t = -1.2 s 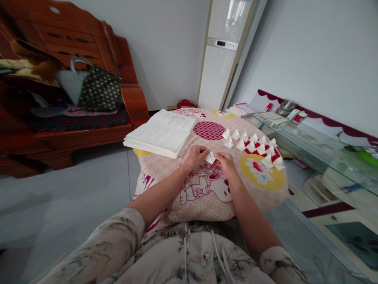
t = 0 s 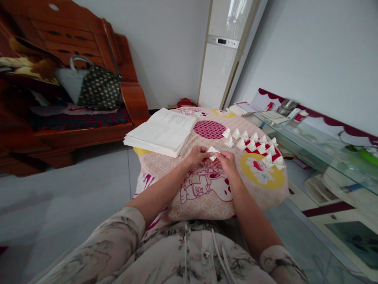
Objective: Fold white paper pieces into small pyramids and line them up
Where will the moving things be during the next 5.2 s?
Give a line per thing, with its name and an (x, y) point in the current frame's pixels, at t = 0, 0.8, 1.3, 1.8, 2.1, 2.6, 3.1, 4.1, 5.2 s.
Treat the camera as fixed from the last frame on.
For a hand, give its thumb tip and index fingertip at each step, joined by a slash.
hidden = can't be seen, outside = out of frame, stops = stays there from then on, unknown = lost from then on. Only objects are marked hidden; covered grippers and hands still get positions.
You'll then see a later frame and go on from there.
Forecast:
small folded white paper: (213, 152) (212, 152) (211, 156) (212, 156) (211, 156) (213, 154) (211, 159) (212, 162) (211, 163)
left hand: (217, 154)/(211, 157) (214, 155)/(210, 155) (216, 151)/(210, 158) (215, 149)/(209, 157) (214, 148)/(209, 157) (216, 150)/(209, 158) (215, 152)/(209, 158) (208, 164)/(210, 164) (206, 159)/(203, 162)
right hand: (213, 152)/(214, 158) (210, 158)/(210, 162) (210, 160)/(213, 164) (210, 159)/(212, 163) (210, 159)/(213, 163) (211, 158)/(215, 162) (210, 159)/(213, 163) (214, 166)/(216, 169) (215, 162)/(217, 166)

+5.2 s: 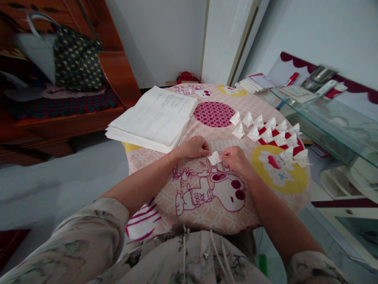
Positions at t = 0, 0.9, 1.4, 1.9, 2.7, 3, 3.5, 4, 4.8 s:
left hand: (209, 154)/(206, 157) (206, 149)/(208, 151) (214, 160)/(215, 164) (212, 160)/(216, 162) (213, 159)/(215, 163) (212, 154)/(212, 155) (207, 155)/(212, 154) (205, 155)/(212, 154) (213, 159)/(216, 151)

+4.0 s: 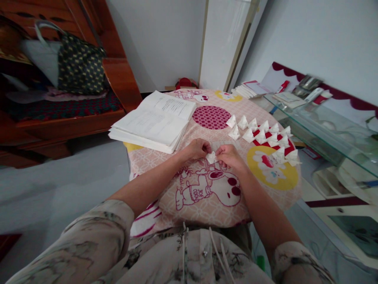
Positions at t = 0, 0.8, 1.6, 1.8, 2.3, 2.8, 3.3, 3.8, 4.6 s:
small folded white paper: (211, 158) (213, 159) (218, 146) (216, 148) (216, 160) (214, 158) stops
left hand: (203, 155)/(210, 154) (210, 159)/(214, 152) (214, 149)/(212, 148) (210, 150)/(213, 148) (208, 161)/(211, 162) (210, 160)/(208, 165) (210, 155)/(205, 159) stops
right hand: (217, 159)/(215, 156) (215, 160)/(218, 159) (217, 150)/(223, 156) (219, 151)/(219, 155) (216, 164)/(214, 162) (217, 163)/(217, 166) (217, 157)/(219, 162) stops

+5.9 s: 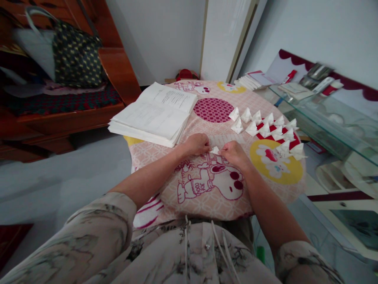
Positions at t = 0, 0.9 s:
left hand: (209, 149)/(205, 150) (209, 153)/(217, 156)

